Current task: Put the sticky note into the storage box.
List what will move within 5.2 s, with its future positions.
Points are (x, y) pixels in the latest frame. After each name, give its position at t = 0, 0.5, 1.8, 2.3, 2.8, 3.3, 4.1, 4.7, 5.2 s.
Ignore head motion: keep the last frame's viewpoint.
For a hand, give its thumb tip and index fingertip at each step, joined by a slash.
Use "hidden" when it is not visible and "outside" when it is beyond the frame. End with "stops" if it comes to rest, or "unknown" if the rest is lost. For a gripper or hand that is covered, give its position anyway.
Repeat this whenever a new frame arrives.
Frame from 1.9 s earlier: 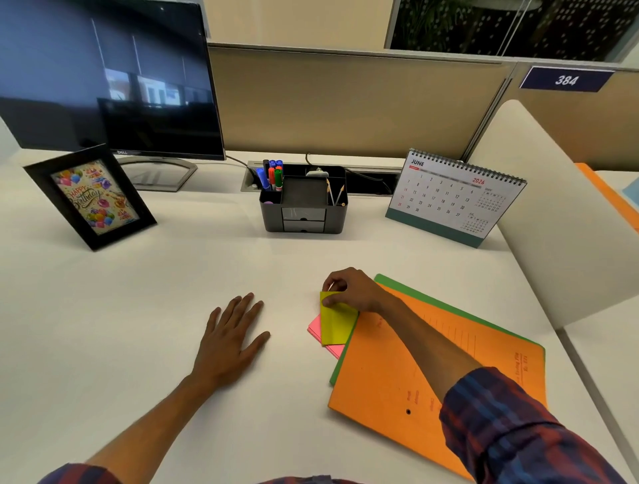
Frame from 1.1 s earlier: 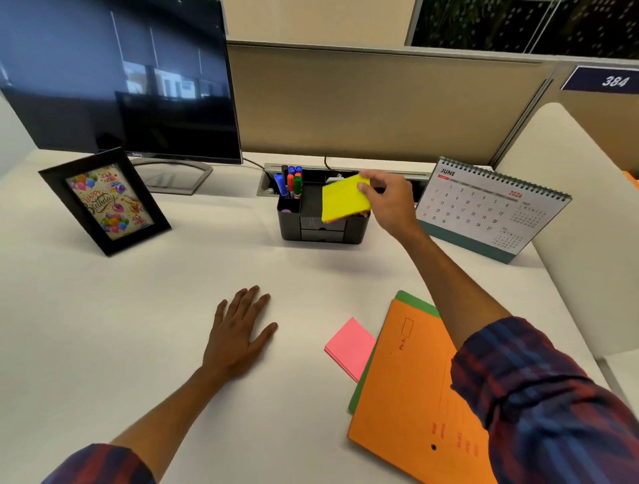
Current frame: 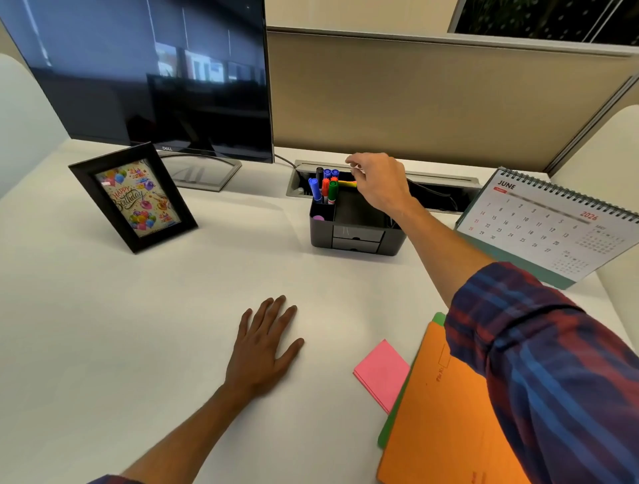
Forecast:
small pink sticky note: (381, 369) (381, 369) (379, 361) (368, 322) (370, 183) (349, 149) (349, 184) stops
pink sticky note pad: (384, 376) (384, 376) (384, 376) (384, 376) (384, 376) (384, 376) (384, 376) (384, 376) (373, 362)
right hand: (356, 164)/(350, 157) (362, 269)/(358, 267) (374, 350)/(369, 339) (369, 307)/(367, 302) (389, 179)/(387, 175) (363, 141)/(361, 138) (359, 193)/(357, 190) (360, 304)/(356, 288) (366, 360)/(363, 323)

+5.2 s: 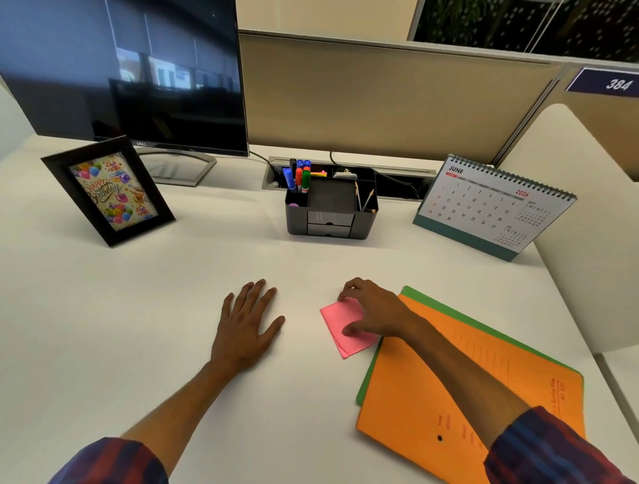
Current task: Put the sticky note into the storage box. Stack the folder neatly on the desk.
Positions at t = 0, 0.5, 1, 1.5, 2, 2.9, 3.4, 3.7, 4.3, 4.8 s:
pink sticky note pad: (348, 327) (348, 304) (342, 199) (326, 138) (315, 152) (319, 173) stops
left hand: (278, 318)/(272, 289) (278, 317)/(272, 289) (278, 317)/(272, 289) (279, 316)/(273, 288) (278, 316)/(272, 288) (278, 316)/(272, 288) (278, 319)/(271, 291) (279, 328)/(269, 302) (289, 350)/(279, 324) (337, 395)/(324, 363)
right hand: (342, 330)/(339, 299) (343, 292)/(335, 277) (362, 186)/(356, 182) (346, 131)/(343, 129) (328, 136)/(326, 134) (339, 168)/(335, 161) (388, 271)/(385, 260) (433, 320)/(437, 301) (441, 354)/(460, 324) (438, 349)/(452, 318)

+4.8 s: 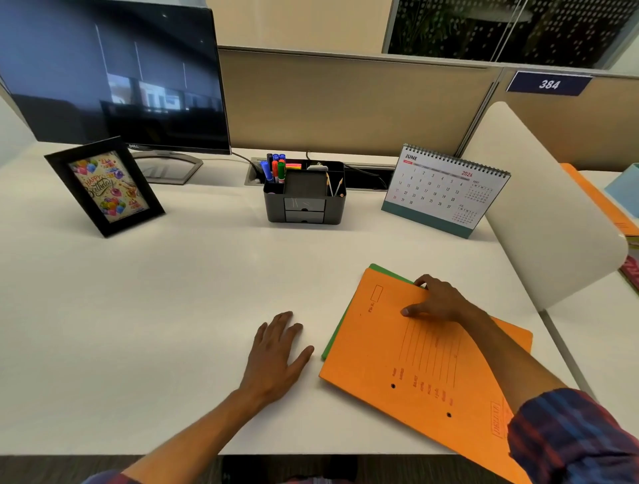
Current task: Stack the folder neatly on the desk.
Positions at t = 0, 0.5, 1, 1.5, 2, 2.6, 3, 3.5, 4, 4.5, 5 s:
orange folder: (421, 357) (398, 340) (343, 295) (315, 240) (292, 232) (279, 245) (283, 250) (285, 258) (293, 235) (297, 220) (300, 217)
green folder: (389, 273) (389, 273) (389, 273) (389, 273) (389, 273) (410, 356) (411, 358) (403, 342) (400, 253) (393, 165) (365, 282)
left hand: (309, 347)/(300, 327) (309, 325)/(304, 327) (308, 292)/(301, 275) (267, 251)/(268, 234) (247, 236)/(248, 223) (234, 245)/(232, 232) (236, 252)/(238, 239) (233, 251)/(236, 241) (231, 224)/(234, 216) (229, 198)/(219, 190) (238, 202)/(242, 190)
right hand: (402, 311)/(415, 287) (398, 270)/(398, 278) (385, 232)/(383, 234) (387, 222)/(379, 213) (398, 296)/(421, 279) (396, 319)/(428, 307) (394, 321)/(429, 301) (406, 276)/(404, 279) (405, 212)/(398, 205) (392, 192)/(361, 193) (359, 222)/(354, 207)

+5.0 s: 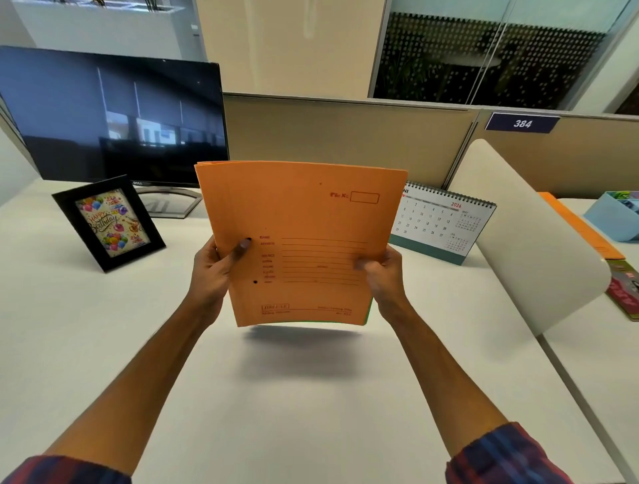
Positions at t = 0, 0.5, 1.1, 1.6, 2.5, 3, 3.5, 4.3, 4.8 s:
orange folder: (303, 250) (306, 265) (310, 262) (337, 265) (409, 325) (436, 340) (467, 342) (491, 345) (494, 342)
green folder: (368, 311) (306, 184) (308, 171) hidden hidden hidden hidden hidden (616, 422)
left hand: (245, 237)/(248, 225) (257, 247)/(254, 232) (259, 244)/(262, 241) (279, 250)/(273, 238) (364, 343)/(359, 333) (395, 357)/(396, 353) (426, 359)/(426, 359) (451, 377)/(456, 356) (457, 376)/(448, 357)
right hand: (359, 253)/(354, 240) (356, 261)/(356, 239) (356, 266)/(362, 252) (400, 275)/(402, 269) (460, 333)/(462, 332) (487, 351)/(492, 353) (526, 358)/(529, 358) (512, 352)/(533, 347) (464, 339)/(478, 331)

